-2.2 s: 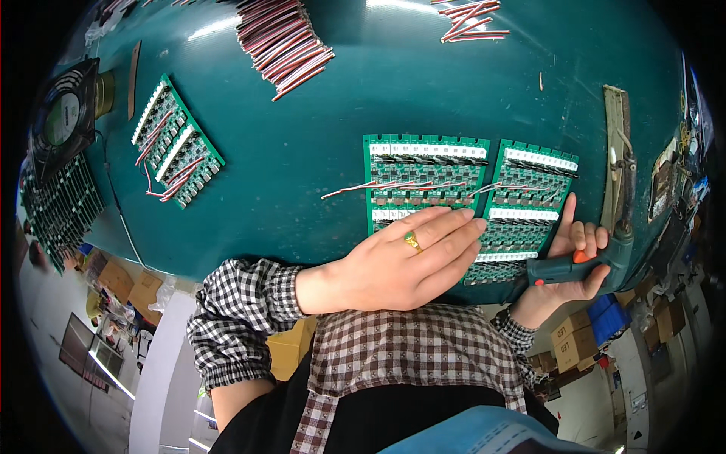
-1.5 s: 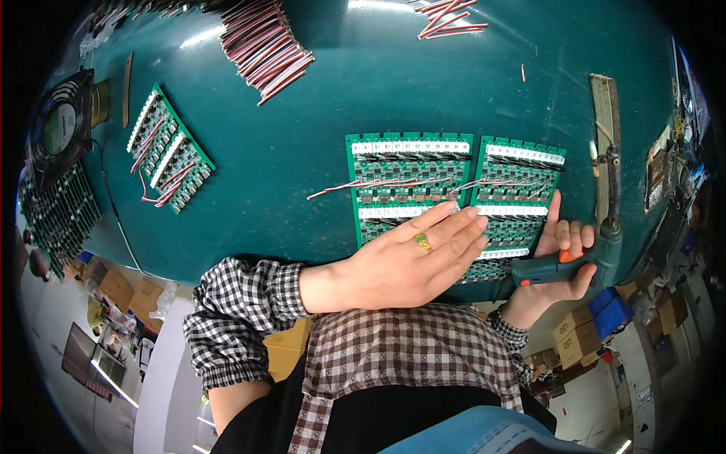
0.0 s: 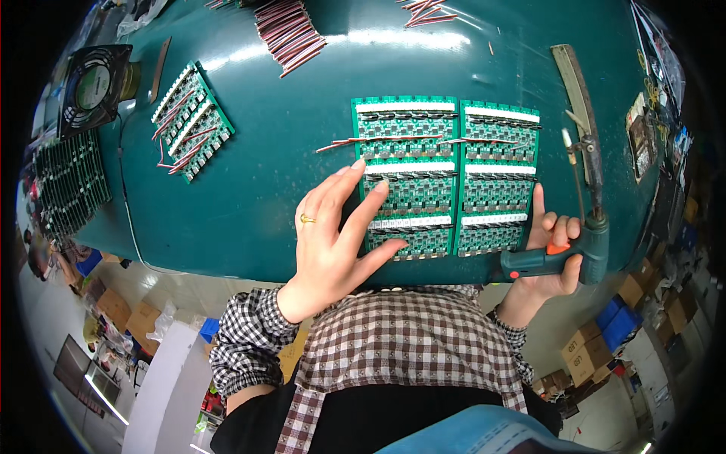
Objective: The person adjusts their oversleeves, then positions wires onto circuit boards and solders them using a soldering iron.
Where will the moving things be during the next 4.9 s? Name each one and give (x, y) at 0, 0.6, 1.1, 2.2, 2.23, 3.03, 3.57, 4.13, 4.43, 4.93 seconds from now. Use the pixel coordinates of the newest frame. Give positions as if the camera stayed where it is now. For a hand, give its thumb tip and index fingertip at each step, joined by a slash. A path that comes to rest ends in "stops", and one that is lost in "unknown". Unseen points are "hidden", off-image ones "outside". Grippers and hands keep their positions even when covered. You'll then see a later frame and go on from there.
teal soldering gun: (593, 241) (583, 237) (583, 241) (597, 239) (595, 237) (589, 239) (588, 238) (581, 225) (582, 232) (584, 242)
green circuit board panel: (407, 179) (408, 171) (406, 171) (428, 179) stops
green circuit board panel: (498, 180) (499, 183) (503, 183) (512, 188) stops
short red and white wire: hidden hidden hidden hidden hidden hidden outside (359, 46) (351, 58) (337, 79)
short red and white wire: hidden hidden hidden hidden hidden hidden outside (357, 44) (345, 87) (345, 87)
left hand: (392, 244)/(381, 187) (439, 271)/(473, 219) (447, 257)/(469, 213) (412, 186)/(424, 146) (385, 143)/(389, 109) (420, 8)/(404, 0) outside (341, 50)/(333, 41) (329, 80)/(319, 74) (332, 87)/(319, 84)
right hand: (580, 262)/(573, 228) (568, 252)/(562, 223) (569, 256)/(561, 229) (578, 261)/(568, 219) (577, 257)/(566, 216) (571, 252)/(565, 220) (570, 249)/(564, 217) (563, 240)/(554, 206) (561, 247)/(554, 213) (565, 257)/(559, 220)

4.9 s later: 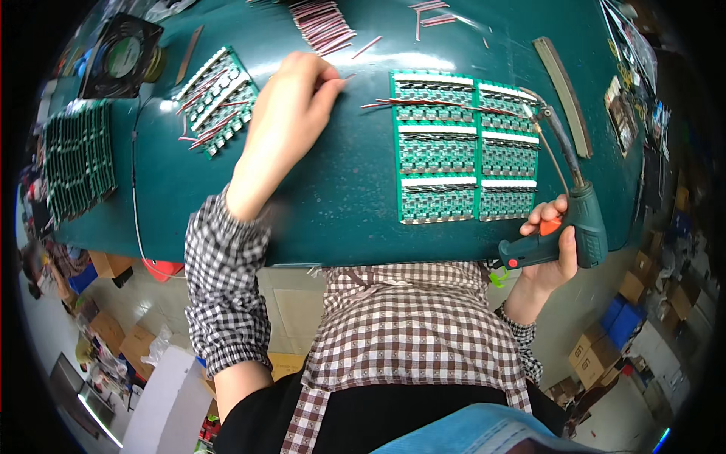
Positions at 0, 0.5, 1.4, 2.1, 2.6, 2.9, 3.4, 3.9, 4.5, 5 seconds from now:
teal soldering gun: (585, 213) (601, 230) (606, 234) (608, 235) (609, 236) (607, 236) (608, 237) (609, 236) (608, 227) (600, 226)
short red and white wire: (344, 78) (391, 142) (362, 194) (355, 196) (355, 193) (353, 194) (352, 197) (352, 196) (353, 178) (365, 163)
left hand: (339, 85)/(327, 82) (382, 147)/(384, 140) (340, 207)/(353, 192) (341, 204)/(340, 192) (335, 205)/(342, 191) (334, 208)/(345, 190) (329, 203)/(338, 194) (334, 210)/(339, 194) (337, 189)/(342, 178) (368, 166)/(364, 162)
right hand: (570, 231)/(558, 198) (585, 248)/(575, 210) (607, 256)/(592, 231) (609, 256)/(595, 232) (610, 257)/(596, 234) (609, 257)/(594, 233) (609, 259)/(595, 236) (610, 258)/(596, 237) (609, 246)/(595, 225) (595, 254)/(574, 213)

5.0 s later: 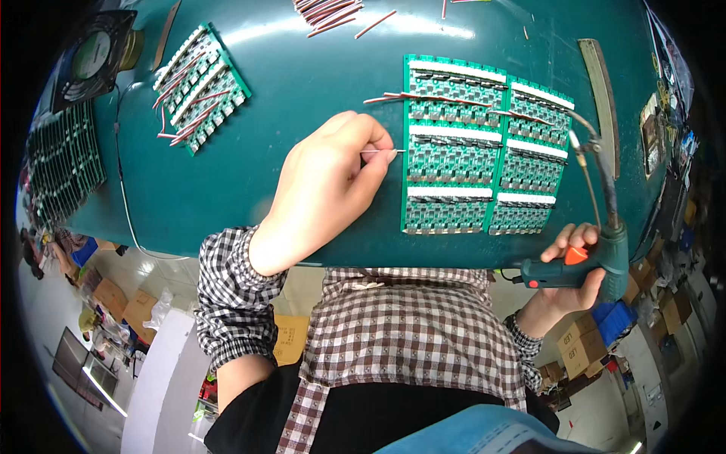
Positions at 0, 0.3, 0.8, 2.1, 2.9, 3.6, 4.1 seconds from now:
teal soldering gun: (614, 252) (587, 246) (573, 240) (579, 231) (569, 249) (554, 257) (551, 258)
short red and white wire: (378, 151) (383, 141) (400, 135) hidden (395, 152) (393, 152) hidden
left hand: (381, 155)/(376, 150) (386, 146)/(382, 144) (408, 136)/(403, 131) (395, 143)/(392, 135) (403, 154)/(398, 145) (401, 155)/(398, 147) unknown
right hand: (603, 280)/(591, 231) (571, 274)/(557, 229) (558, 267)/(544, 223) (566, 252)/(557, 214) (557, 281)/(545, 231) (536, 292)/(530, 245) (530, 289)/(527, 248)

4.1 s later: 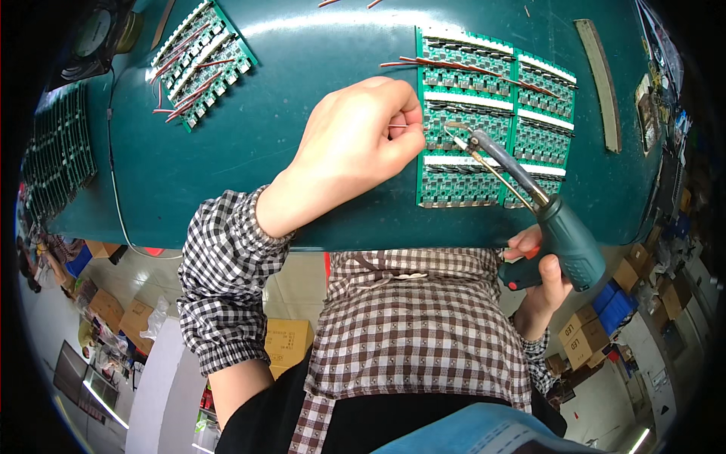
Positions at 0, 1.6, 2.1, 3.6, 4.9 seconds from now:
teal soldering gun: (563, 229) (558, 232) (556, 230) (561, 234) (678, 224)
right hand: (546, 261)/(537, 221) (535, 266)/(530, 235) (531, 263)/(529, 233) (532, 269)/(531, 236) (665, 212)/(658, 205)

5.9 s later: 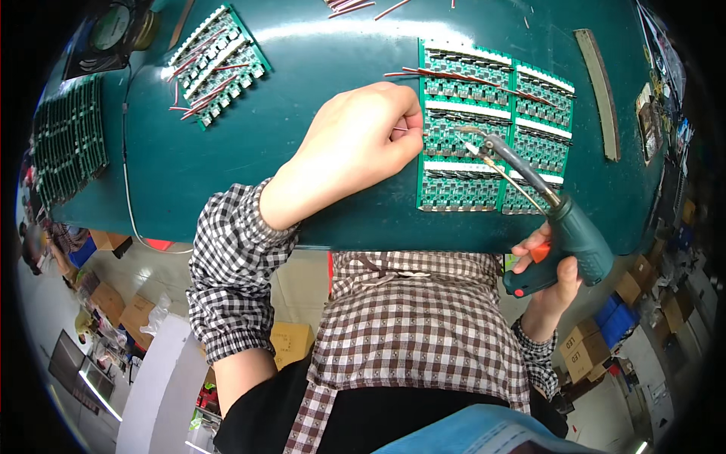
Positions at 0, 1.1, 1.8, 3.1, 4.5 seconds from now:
teal soldering gun: (575, 227) hidden (553, 235) (556, 240) (546, 242)

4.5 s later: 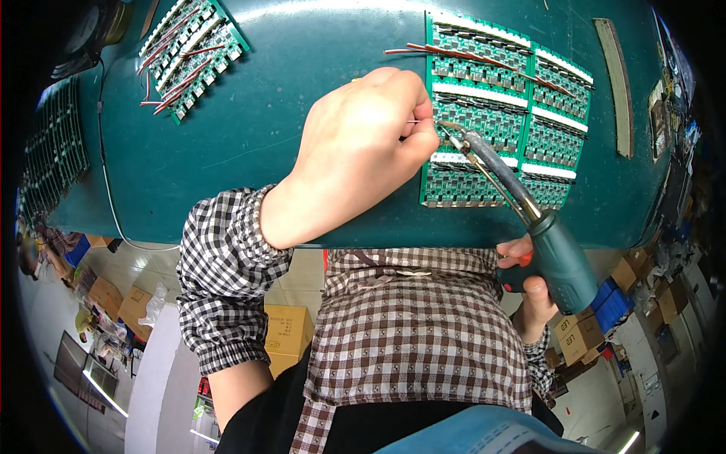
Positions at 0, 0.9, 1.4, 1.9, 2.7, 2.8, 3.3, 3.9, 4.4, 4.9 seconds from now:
teal soldering gun: (555, 244) (555, 244) (557, 245) (555, 243) (567, 248) (583, 251) (667, 234) (591, 249) (562, 251) (558, 248)
short red and white wire: (414, 121) (414, 122) (415, 121) (415, 120) (415, 120) (420, 118) (375, 130) (400, 121) (411, 123) (411, 123)
left hand: (416, 118)/(412, 116) (415, 119)/(410, 116) (416, 117)/(411, 114) (414, 117)/(410, 115) (417, 116)/(412, 113) (424, 115)/(420, 111) (382, 124)/(374, 121) (408, 122)/(403, 115) (411, 121)/(410, 118) (410, 122)/(409, 119)
right hand: (533, 287)/(529, 223) (533, 287)/(528, 227) (537, 288)/(525, 235) (534, 287)/(526, 231) (547, 286)/(535, 237) (561, 288)/(548, 234) (660, 217)/(662, 214) (571, 272)/(560, 235) (537, 271)/(528, 239) (533, 265)/(526, 237)

